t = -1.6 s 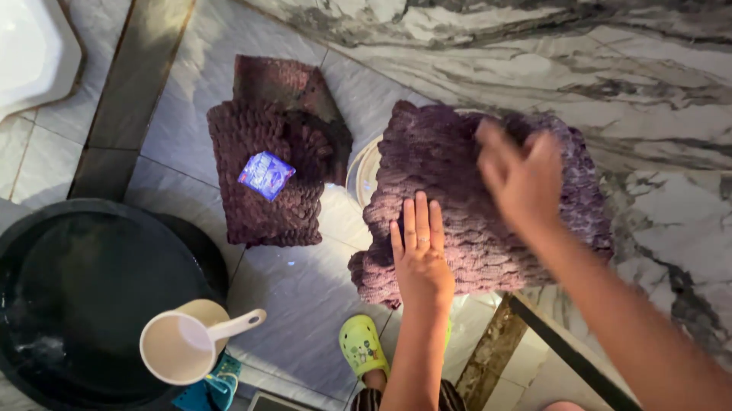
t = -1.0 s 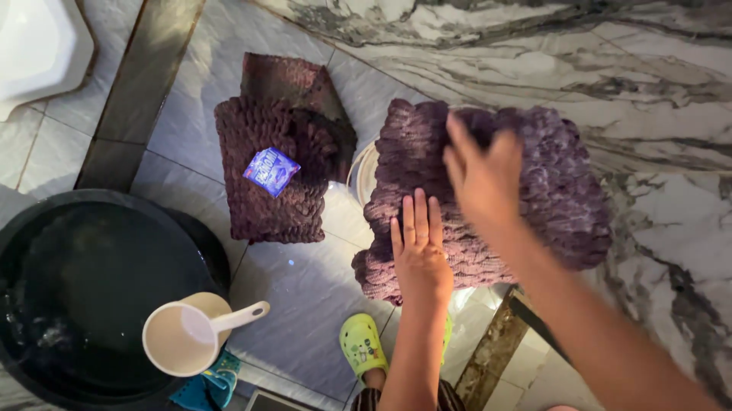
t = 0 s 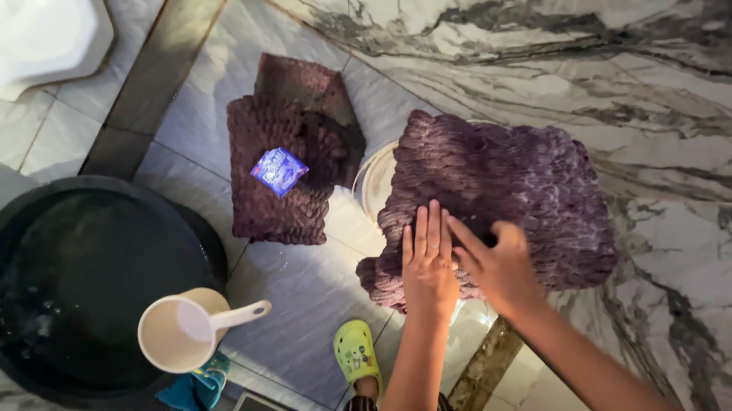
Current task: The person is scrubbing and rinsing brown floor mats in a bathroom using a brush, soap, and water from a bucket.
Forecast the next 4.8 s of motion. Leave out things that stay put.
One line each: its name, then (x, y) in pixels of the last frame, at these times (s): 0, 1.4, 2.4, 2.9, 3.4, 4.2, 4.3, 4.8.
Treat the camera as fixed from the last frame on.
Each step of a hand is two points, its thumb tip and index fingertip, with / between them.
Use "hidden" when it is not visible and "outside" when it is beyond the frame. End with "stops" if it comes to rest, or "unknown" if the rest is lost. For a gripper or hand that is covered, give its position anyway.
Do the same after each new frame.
purple-brown shaggy floor mat: (494, 208) (468, 190) (474, 205) (479, 209) (468, 211) (513, 237) (536, 237) (492, 205)
black scrub brush: (480, 232) (378, 233) (464, 196) (547, 204) (570, 187) (612, 260) (621, 274) (561, 241)
left hand: (449, 252)/(443, 210) (398, 295)/(378, 280) (412, 265)/(368, 231) (398, 253)/(399, 205) (396, 252)/(417, 215) (425, 300)/(419, 261) (438, 286)/(441, 244) (445, 243)/(360, 210)
right hand: (455, 241)/(447, 211) (360, 250)/(382, 255) (442, 213)/(448, 190) (517, 201)/(532, 175) (555, 186)/(596, 175) (590, 270)/(611, 261) (595, 282)/(623, 275) (546, 244)/(587, 239)

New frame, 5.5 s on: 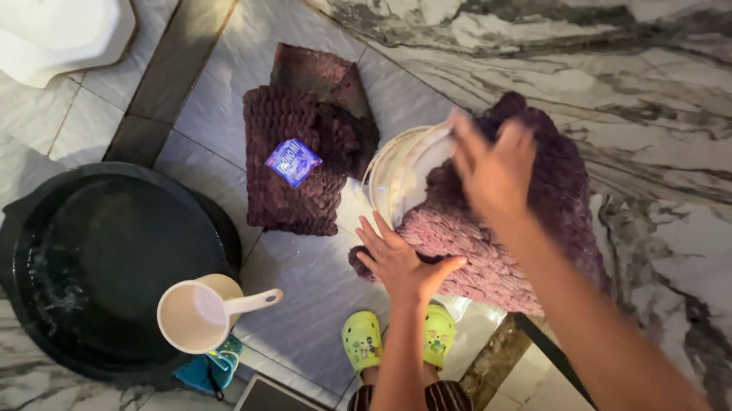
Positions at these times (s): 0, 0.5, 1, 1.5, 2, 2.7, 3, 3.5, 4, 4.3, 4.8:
purple-brown shaggy floor mat: (509, 223) (507, 229) (502, 228) (495, 231) (486, 229) (491, 231) (490, 234) (511, 218) (506, 205) (509, 205) (502, 203)
black scrub brush: (486, 131) (471, 164) (478, 202) (489, 218) (525, 190) (513, 154) (521, 101) (482, 146) (431, 211) (449, 183) (480, 133)
left hand: (466, 260)/(371, 215) (441, 248)/(428, 212) (463, 263)/(435, 215) (459, 263)/(439, 215) (462, 265)/(436, 215) (463, 265)/(437, 214) (464, 264)/(437, 213) (461, 262)/(425, 209) (420, 258)/(390, 235) (428, 264)/(388, 238) (425, 278)/(395, 250)
right hand: (446, 139)/(469, 164) (457, 149)/(471, 154) (467, 204)/(462, 173) (470, 227)/(471, 198) (509, 181)/(522, 191) (489, 154)/(506, 169) (504, 107)/(514, 77) (440, 168)/(504, 145) (409, 225)/(427, 208) (445, 187)/(450, 155) (437, 159)/(507, 126)

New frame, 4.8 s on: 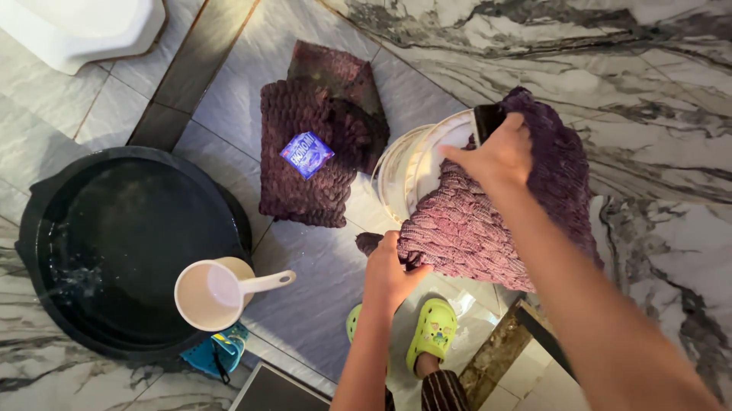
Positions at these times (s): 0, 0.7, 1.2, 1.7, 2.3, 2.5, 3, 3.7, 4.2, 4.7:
purple-brown shaggy floor mat: (503, 200) (503, 201) (462, 220) stops
black scrub brush: (488, 123) (457, 161) (451, 202) stops
cream plastic water dipper: (210, 293) (210, 293) (210, 293) (173, 293) (156, 223) (172, 232) (133, 268) (424, 159) (625, 24) (711, 45)
left hand: (432, 265)/(402, 237) (431, 254)/(395, 223) (367, 269)/(351, 252) (256, 308)/(247, 299) (214, 317)/(206, 310) (210, 318)/(203, 311) (235, 308)/(229, 302) (448, 223)/(454, 215) (526, 146)/(503, 127) (578, 157)/(551, 139)
right hand: (446, 148)/(516, 116) (454, 178)/(459, 138) (434, 194)/(466, 146) (249, 279)/(252, 245) (222, 234)/(233, 224) (231, 232)/(239, 227) (208, 273)/(224, 281) (452, 234)/(448, 230) (553, 157)/(549, 160) (625, 159)/(641, 163)

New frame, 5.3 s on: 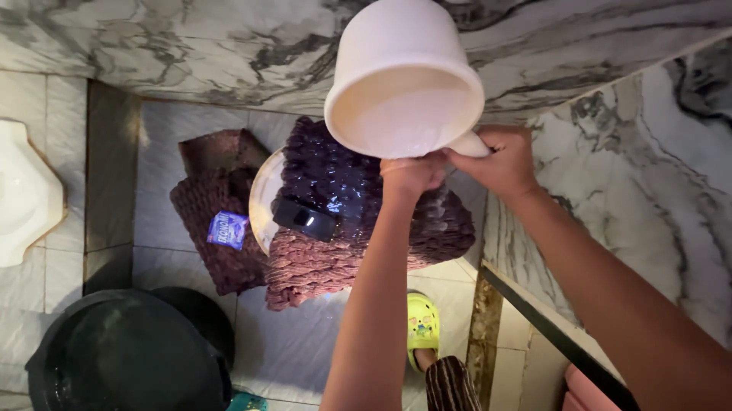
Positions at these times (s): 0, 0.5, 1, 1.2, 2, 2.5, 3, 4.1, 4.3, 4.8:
purple-brown shaggy floor mat: (355, 217) (355, 217) (355, 217) (355, 217) (355, 217) (355, 217) (355, 217) (355, 217) (355, 217) (395, 152)
cream plastic water dipper: (403, 82) (415, 138) (426, 160) (425, 174) (177, 275) (154, 334) (176, 339) (272, 156) (280, 164) (273, 187)
left hand: (446, 149)/(436, 151) (439, 191)/(431, 178) (454, 202)/(449, 194) (438, 191)/(427, 178) (245, 312)/(246, 300) (220, 368)/(219, 359) (231, 368)/(228, 360) (325, 196)/(324, 192) (303, 201)/(311, 196) (309, 253)/(287, 242)
right hand: (448, 149)/(466, 144) (472, 192)/(489, 189) (490, 212)/(512, 208) (491, 211)/(503, 203) (233, 304)/(250, 297) (194, 338)/(189, 323) (213, 330)/(216, 328) (316, 198)/(319, 187) (320, 208)/(323, 203) (324, 224)/(332, 219)

